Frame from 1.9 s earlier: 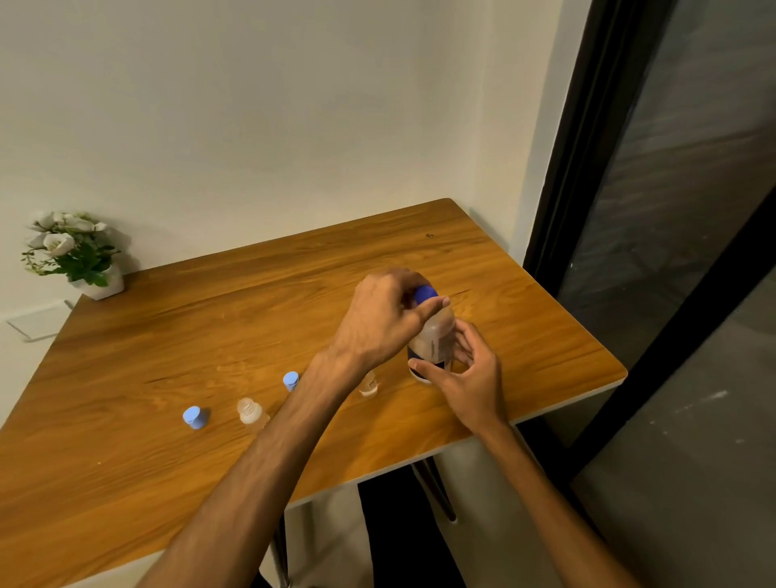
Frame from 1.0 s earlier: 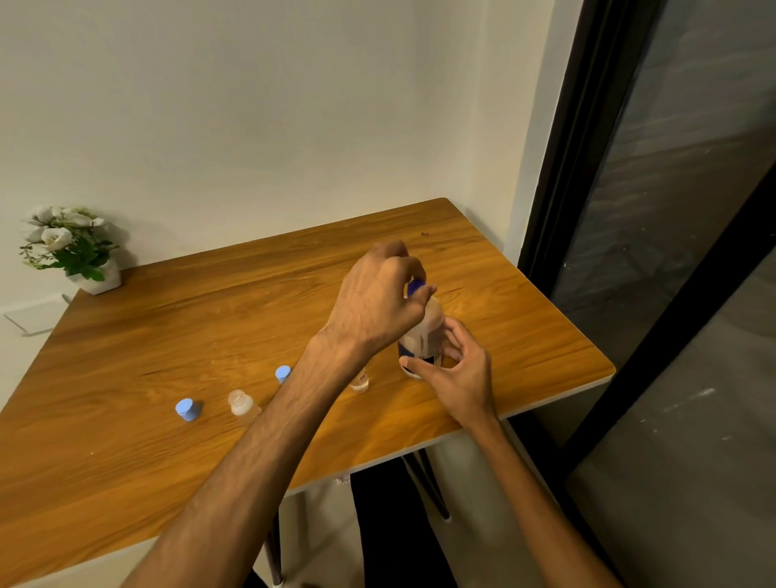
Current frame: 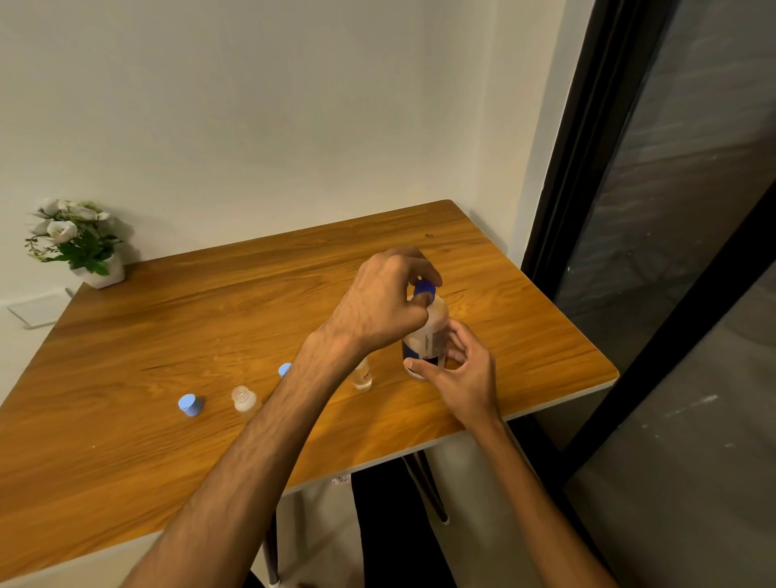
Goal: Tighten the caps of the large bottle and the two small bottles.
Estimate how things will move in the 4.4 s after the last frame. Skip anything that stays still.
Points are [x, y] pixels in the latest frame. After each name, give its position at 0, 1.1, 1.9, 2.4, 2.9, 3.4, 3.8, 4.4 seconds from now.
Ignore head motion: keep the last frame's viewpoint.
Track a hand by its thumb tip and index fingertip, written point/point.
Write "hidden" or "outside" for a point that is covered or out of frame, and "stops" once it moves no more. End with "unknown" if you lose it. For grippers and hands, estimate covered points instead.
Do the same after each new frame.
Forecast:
small light blue cap: [285, 370] [285, 370] [314, 356] [331, 349] [349, 341] [357, 354] stops
left hand: [425, 295]/[435, 283] [363, 300]/[369, 282] [300, 365]/[305, 349] [333, 352]/[331, 343] [358, 343]/[352, 341] [360, 366]/[371, 361] [375, 372]/[381, 366] [368, 364]/[380, 336]
right hand: [404, 362]/[439, 318] [420, 363]/[455, 322] [346, 380]/[360, 350] [349, 380]/[361, 353] [351, 379]/[363, 356] [357, 381]/[363, 361] [361, 379]/[366, 375] [356, 384]/[362, 373]

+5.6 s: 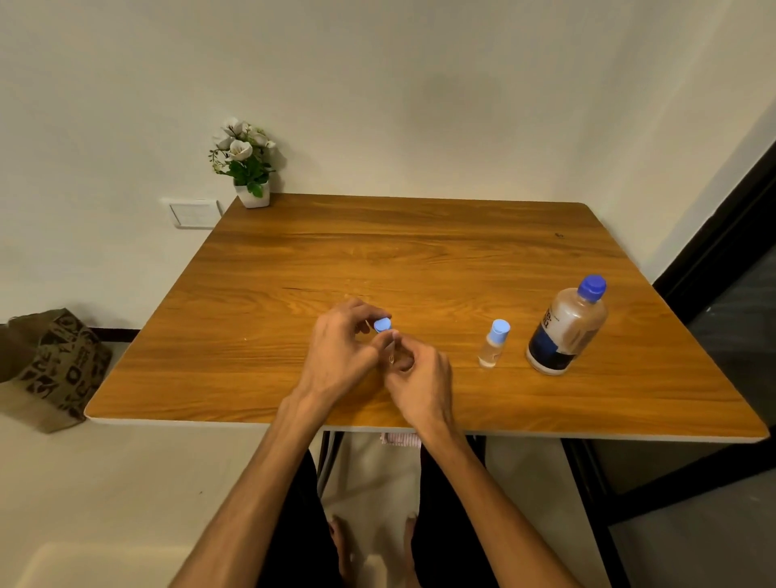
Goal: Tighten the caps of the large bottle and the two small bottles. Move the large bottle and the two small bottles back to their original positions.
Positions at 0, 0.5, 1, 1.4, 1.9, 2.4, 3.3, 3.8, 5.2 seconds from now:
large clear bottle with dark blue label: [566, 327] [566, 327] [566, 327] [566, 327] [566, 327] [515, 236] [300, 167] stops
dark blue bottle cap: [592, 287] [592, 287] [592, 287] [592, 287] [592, 287] [528, 194] [295, 137] stops
small clear bottle: [491, 348] [491, 348] [491, 348] [491, 348] [491, 348] [491, 348] [491, 348] [491, 348] [364, 209]
small clear bottle: [388, 352] [392, 353] [394, 358] [393, 354] [392, 350] [392, 350] [392, 350] [392, 350] [341, 212]
small light blue cap: [498, 330] [498, 330] [498, 330] [498, 330] [498, 330] [498, 330] [498, 330] [498, 330] [364, 195]
small light blue cap: [382, 325] [387, 327] [387, 331] [388, 330] [394, 328] [394, 328] [394, 328] [394, 328] [340, 197]
left hand: [395, 331]/[387, 316] [395, 337]/[392, 337] [387, 341]/[403, 348] [395, 340]/[402, 330] [585, 312]/[565, 265] [529, 246]/[507, 207] [306, 169]/[294, 170] [350, 228]/[345, 225] [348, 213]/[342, 213]
right hand: [378, 354]/[383, 330] [379, 356]/[383, 343] [377, 348]/[384, 349] [387, 363]/[384, 343] [580, 333]/[629, 312] [493, 262]/[521, 228] [306, 176]/[312, 172] [362, 215]/[373, 206] [355, 213]/[363, 211]

